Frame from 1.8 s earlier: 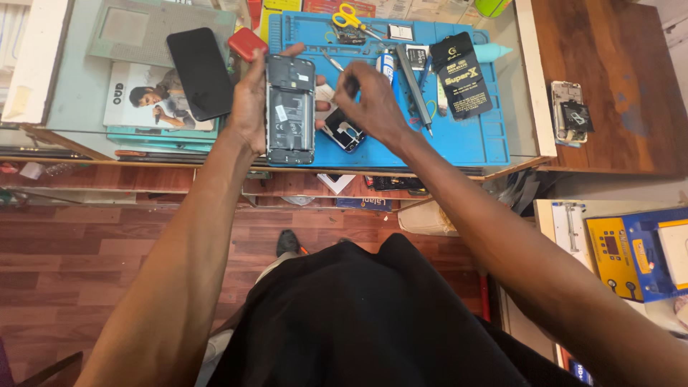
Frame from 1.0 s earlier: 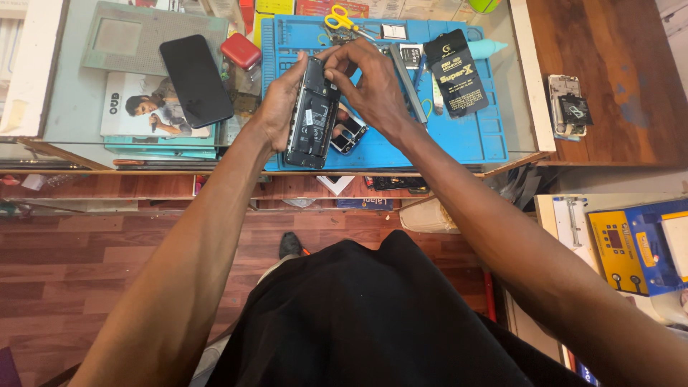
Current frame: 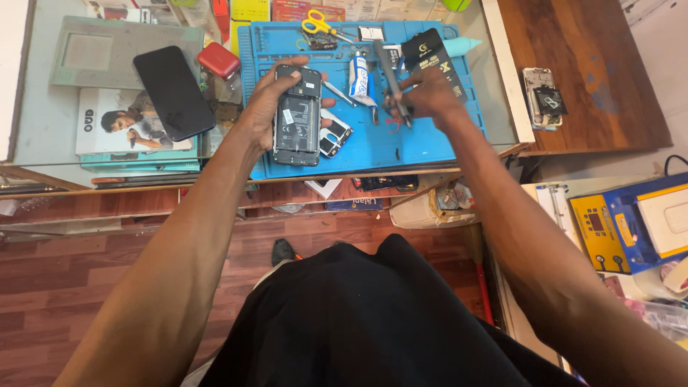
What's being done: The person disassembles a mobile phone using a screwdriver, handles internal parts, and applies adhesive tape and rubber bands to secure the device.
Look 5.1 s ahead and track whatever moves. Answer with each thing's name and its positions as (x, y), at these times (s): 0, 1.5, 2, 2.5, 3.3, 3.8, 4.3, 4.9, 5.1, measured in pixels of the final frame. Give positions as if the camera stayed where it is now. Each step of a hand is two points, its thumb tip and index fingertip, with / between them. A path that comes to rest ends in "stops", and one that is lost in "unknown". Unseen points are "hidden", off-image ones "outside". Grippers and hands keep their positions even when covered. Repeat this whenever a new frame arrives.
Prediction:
opened phone body with exposed battery: (298, 116) (302, 123) (304, 124) (304, 125) (285, 108) (265, 103) (235, 102) (245, 123) (246, 124)
gray electric screwdriver: (391, 82) (358, 37) (354, 36) (353, 35) (361, 39) (389, 69) (385, 88) stops
left hand: (298, 75)/(306, 61) (311, 81)/(310, 75) (317, 88)/(312, 77) (317, 88)/(311, 77) (286, 68)/(285, 48) (236, 47)/(259, 53) (187, 55)/(223, 55) (212, 70)/(236, 75) (212, 71)/(237, 77)
right hand: (390, 100)/(393, 91) (328, 62)/(340, 40) (324, 66)/(331, 44) (323, 64)/(330, 41) (348, 47)/(363, 19) (389, 96)/(404, 80) (347, 119)/(348, 95) (295, 120)/(292, 116) (293, 120)/(292, 118)

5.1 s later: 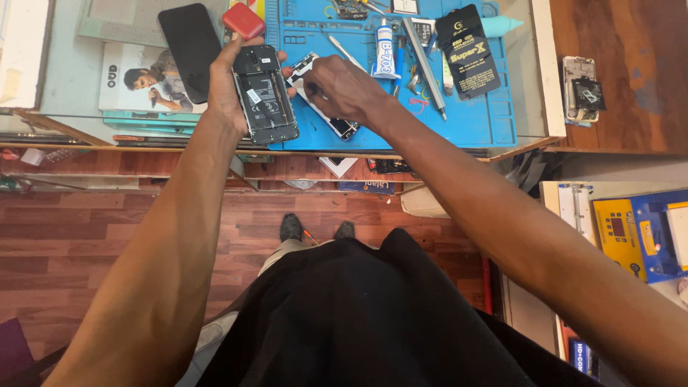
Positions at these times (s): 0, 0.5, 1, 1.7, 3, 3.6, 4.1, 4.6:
opened phone body with exposed battery: (265, 95) (263, 93) (265, 94) (272, 95) (305, 90) (302, 94) (293, 90) (296, 94)
gray electric screwdriver: (424, 66) (424, 66) (424, 66) (424, 66) (424, 66) (424, 66) (424, 66) (417, 39)
left hand: (235, 34)/(261, 43) (234, 31)/(262, 39) (233, 30)/(266, 42) (218, 21)/(284, 36) (282, 16)/(322, 30) (287, 19)/(330, 38) (266, 22)/(316, 29) (264, 25)/(313, 34)
right hand: (315, 95)/(313, 93) (341, 69)/(338, 65) (352, 86)/(348, 80) (341, 94)/(346, 83) (335, 46)/(337, 46) (339, 54)/(343, 51) (405, 47)/(401, 44) (404, 83)/(410, 79)

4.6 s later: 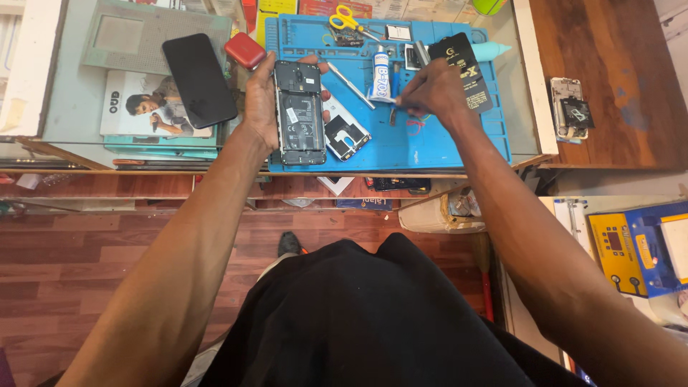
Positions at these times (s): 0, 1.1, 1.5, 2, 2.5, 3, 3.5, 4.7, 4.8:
opened phone body with exposed battery: (300, 113) (322, 107) (320, 107) (321, 107) (320, 109) (317, 108) (315, 106) (288, 122) (292, 126)
gray electric screwdriver: (424, 65) (464, 17) hidden hidden hidden hidden hidden (466, 119) (468, 134)
left hand: (269, 50)/(315, 57) (301, 39)/(346, 51) (299, 39)/(344, 51) (297, 37)/(342, 53) (298, 36)/(343, 58) (299, 33)/(341, 58) (299, 32)/(340, 57) (244, 79)/(286, 73) (251, 85)/(292, 79)
right hand: (402, 99)/(408, 95) (439, 29)/(434, 12) (390, 34)/(410, 18) (374, 37)/(392, 18) (369, 41)/(388, 23) (367, 41)/(387, 23) (366, 37)/(386, 20) (388, 100)/(390, 93) (387, 106)/(386, 100)

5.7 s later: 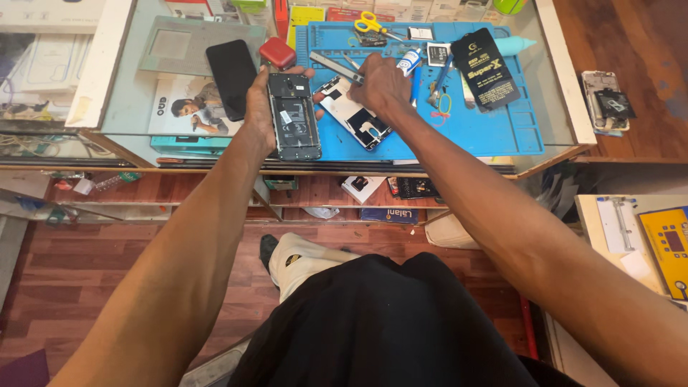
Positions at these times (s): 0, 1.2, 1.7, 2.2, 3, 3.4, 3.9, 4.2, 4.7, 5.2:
opened phone body with exposed battery: (294, 116) (322, 103) (319, 105) (317, 107) (307, 106) (309, 107) (312, 108) (314, 107) (315, 107) (319, 105)
gray electric screwdriver: (342, 70) (322, 11) (305, 16) (300, 13) (299, 6) (299, 11) (301, 12) (304, 12) (314, 6) outside
left hand: (262, 66)/(305, 67) (309, 42)/(347, 41) (308, 44)/(345, 58) (306, 46)/(342, 56) (294, 43)/(319, 56) (295, 45)/(325, 57) (299, 47)/(324, 58) (301, 47)/(326, 56) (304, 46)/(333, 59) (312, 44)/(335, 56)
right hand: (349, 93)/(366, 70) (331, 53)/(331, 48) (327, 58)/(328, 48) (330, 58)/(328, 44) (329, 18)/outside (327, 23)/outside (325, 26)/(336, 6) (327, 25)/(337, 7) (330, 25)/(342, 1) (338, 27)/outside

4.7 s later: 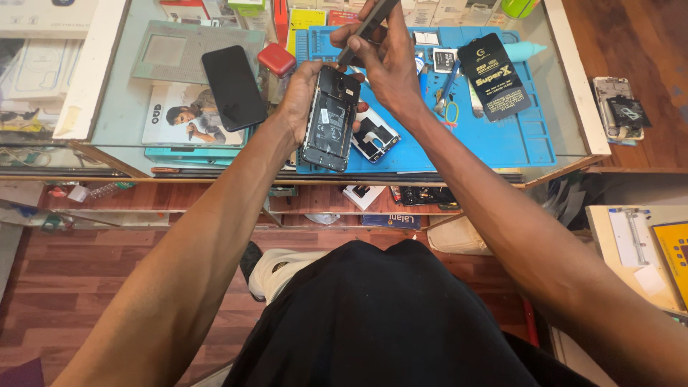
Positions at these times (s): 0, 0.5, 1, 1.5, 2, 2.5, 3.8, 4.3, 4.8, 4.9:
opened phone body with exposed battery: (331, 118) (335, 117) (295, 93) (306, 96) (297, 101) (290, 113) (342, 151) (340, 154) (332, 150) (333, 152)
white and blue phone back cover: (374, 135) (374, 135) (374, 135) (374, 135) (374, 135) (383, 97) (369, 106) (365, 109) stops
gray electric screwdriver: (367, 31) (389, 16) (402, 28) (442, 67) (436, 69) stops
left hand: (321, 58)/(350, 70) (329, 56)/(352, 68) (267, 44)/(313, 58) (260, 46)/(311, 46) (254, 51)/(298, 56) (248, 56)/(301, 60) (337, 75)/(370, 90) (339, 78)/(366, 92) (330, 91)/(362, 95) (332, 94)/(361, 95)
right hand: (351, 38)/(363, 15) (359, 40)/(370, 13) (398, 59)/(408, 44) (419, 100)/(433, 70) (364, 157)/(394, 105) (390, 129)/(405, 69) (375, 117)/(376, 107) (373, 115)/(380, 110) (382, 99)/(380, 89) (375, 100)/(373, 90)

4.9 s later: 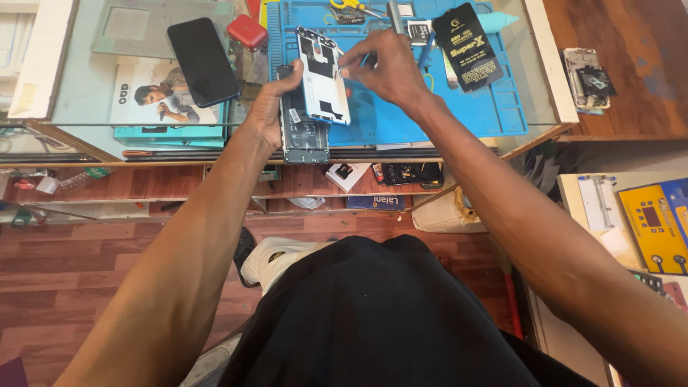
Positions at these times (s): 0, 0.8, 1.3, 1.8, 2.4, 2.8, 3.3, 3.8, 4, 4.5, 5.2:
opened phone body with exposed battery: (303, 127) (297, 126) (299, 131) (298, 132) (297, 131) (297, 131) (297, 130) (298, 111) (293, 83) (355, 87) (363, 42)
white and blue phone back cover: (323, 75) (317, 76) (319, 79) (321, 79) (317, 79) (317, 77) (322, 78) (300, 51) (292, 21) (294, 27) (316, 76)
left hand: (298, 63)/(331, 66) (294, 66)/(323, 61) (295, 69)/(321, 63) (299, 72)/(328, 64) (293, 68)/(327, 69) (292, 65)/(325, 69) (301, 70)/(324, 63) (274, 44)/(311, 48) (255, 13)/(289, 8) (254, 16)/outside (309, 73)/(292, 30)
right hand: (346, 71)/(343, 60) (363, 57)/(356, 49) (356, 61)/(351, 52) (337, 58)/(337, 52) (346, 46)/(332, 35) (365, 52)/(342, 50) (340, 67)/(335, 41) (361, 47)/(351, 33) (334, 73)/(336, 71) (381, 88)/(365, 79) (366, 51)/(366, 29)

